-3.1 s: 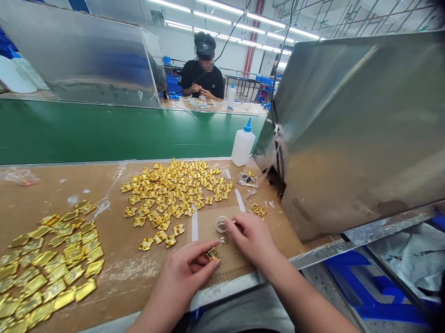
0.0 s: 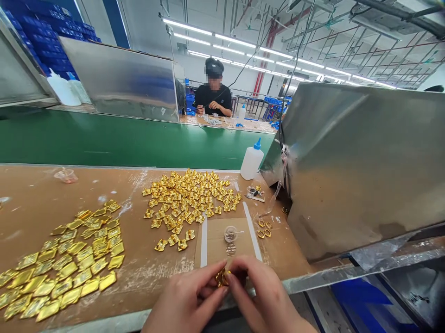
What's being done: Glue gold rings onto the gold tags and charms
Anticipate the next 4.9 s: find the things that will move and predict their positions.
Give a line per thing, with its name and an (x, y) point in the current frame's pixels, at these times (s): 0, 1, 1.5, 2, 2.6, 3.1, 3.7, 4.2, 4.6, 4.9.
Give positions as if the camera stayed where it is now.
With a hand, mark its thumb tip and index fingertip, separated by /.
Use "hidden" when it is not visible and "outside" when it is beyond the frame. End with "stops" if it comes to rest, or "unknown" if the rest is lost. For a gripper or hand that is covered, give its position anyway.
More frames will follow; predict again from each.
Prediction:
square gold tag: (220, 277) (221, 279) (219, 284) (161, 255) (161, 241) (146, 232) stops
gold ring: (227, 276) (218, 289) (215, 294) (157, 261) hidden hidden hidden hidden hidden hidden
square gold tag: hidden hidden hidden hidden hidden hidden hidden (200, 241) (221, 257) (220, 259)
thin glue applicator stick: (237, 232) (237, 232) (237, 232) (237, 232) (237, 232) (237, 232) (236, 231) (236, 230) (237, 241) (233, 250)
left hand: (227, 288)/(237, 263) (227, 289)/(222, 279) unknown
right hand: (233, 278)/(228, 279) (224, 318)/(222, 273) (231, 308)/(222, 278) (241, 294)/(235, 273) (254, 262)/(250, 252) (248, 233)/(249, 242) (230, 226)/(237, 235) (237, 220)/(247, 233) (241, 228)/(250, 245) (231, 243)/(241, 257)

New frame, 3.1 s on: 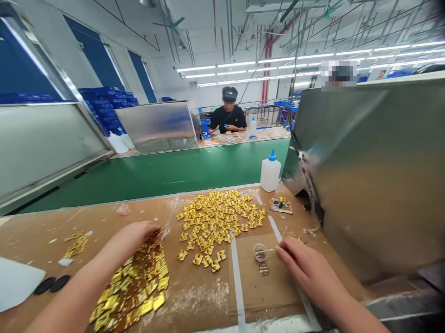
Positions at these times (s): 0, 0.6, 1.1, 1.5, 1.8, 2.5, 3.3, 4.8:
square gold tag: hidden hidden (230, 262) (253, 279) (253, 281) (254, 283) (255, 283) (252, 279)
thin glue applicator stick: (268, 250) (265, 249) (263, 249) (266, 261) (263, 271) (261, 275) (264, 262) (266, 250)
right hand: (277, 251)/(281, 261) (257, 245)/(266, 254) (263, 238)/(277, 252) (268, 247)/(282, 265) (261, 263)/(274, 278) (260, 268)/(273, 282) (266, 261)/(279, 277) (291, 238)/(295, 240)

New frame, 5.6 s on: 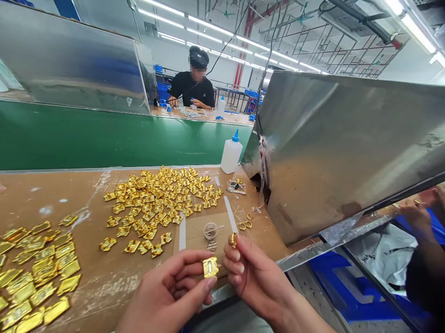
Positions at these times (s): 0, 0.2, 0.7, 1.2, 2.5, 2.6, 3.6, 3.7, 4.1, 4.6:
square gold tag: (210, 267) (209, 269) (211, 268) (211, 276) (176, 289) (158, 281) (133, 259) stops
gold ring: (233, 240) (224, 250) (212, 268) (213, 285) (169, 300) (153, 288) hidden hidden hidden hidden
square gold tag: (68, 220) (68, 220) (68, 220) (68, 220) (68, 220) (68, 220) (66, 217) (65, 215) (177, 240) (201, 256)
thin glue applicator stick: (218, 228) (218, 228) (218, 228) (218, 228) (218, 228) (218, 228) (213, 228) (214, 228) (214, 234) (215, 243)
left hand: (215, 278)/(214, 261) (215, 279)/(214, 259) (213, 281)/(216, 262) (213, 284)/(217, 273) (168, 290)/(168, 300) (159, 287)/(160, 295) (75, 216)/(69, 222) (75, 213)/(68, 222) (182, 239)/(187, 230) (204, 261)/(206, 248)
right hand: (238, 239)/(235, 249) (225, 258)/(228, 259) (207, 289)/(215, 280) (203, 320)/(213, 297) (203, 327)/(197, 283) (210, 309)/(205, 275) (216, 225)/(227, 236) (215, 227)/(225, 238) (211, 223)/(219, 231) (220, 227)/(230, 241)

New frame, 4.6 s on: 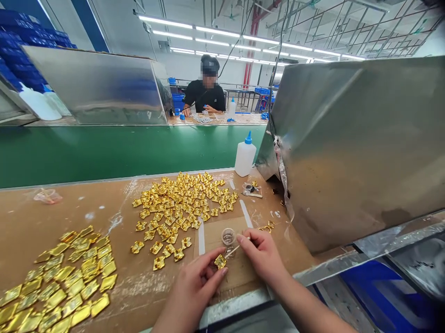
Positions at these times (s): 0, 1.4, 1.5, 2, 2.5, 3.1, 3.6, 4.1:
thin glue applicator stick: (234, 250) (233, 233) (231, 234) (231, 253) (233, 244) (234, 238) stops
right hand: (238, 233)/(248, 248) (236, 229)/(243, 243) (234, 228)/(241, 242) (232, 243)/(245, 258) (237, 233)/(248, 250) (270, 222)/(269, 227) (260, 232)/(263, 235) (272, 234)/(262, 239)

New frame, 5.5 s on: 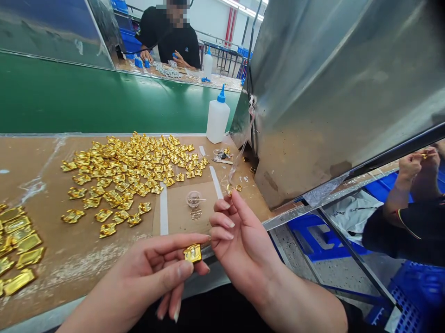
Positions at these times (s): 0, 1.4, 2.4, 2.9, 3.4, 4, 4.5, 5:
square gold tag: (193, 253) (196, 293) (186, 253) (184, 265) (143, 252) (107, 247) hidden hidden
gold ring: (229, 191) (198, 286) (190, 256) (179, 276) (132, 261) (110, 252) hidden hidden
pile of gold ring charms: (132, 166) (132, 166) (132, 166) (132, 166) (132, 166) (132, 166) (132, 166) (143, 160)
left hand: (201, 261)/(211, 239) (202, 314)/(209, 299) (193, 270)/(201, 239) unknown
right hand: (231, 189)/(229, 197) (203, 297)/(201, 285) (191, 267)/(194, 260) (192, 287)/(186, 271) (186, 301)/(191, 258) (214, 233)/(210, 225) (220, 215)/(217, 210) (222, 215)/(217, 214)

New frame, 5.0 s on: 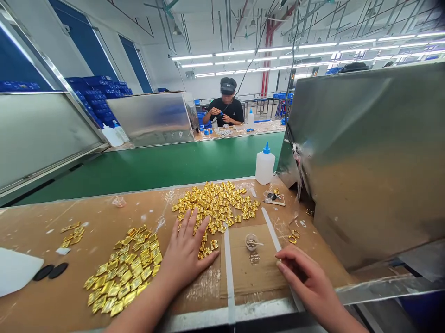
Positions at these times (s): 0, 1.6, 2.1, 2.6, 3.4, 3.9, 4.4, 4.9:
square gold tag: hidden hidden hidden hidden hidden hidden (208, 255) (231, 244)
pile of flat gold tags: (125, 268) (125, 268) (122, 274) (118, 280) (127, 275) (136, 268) (149, 261) (149, 261)
left hand: (214, 248)/(210, 218) (183, 209)/(180, 199) (167, 238)/(161, 226) (186, 272)/(192, 246) (153, 293)/(160, 250) (170, 277)/(169, 275) (213, 257)/(213, 259) (233, 245)/(233, 240)

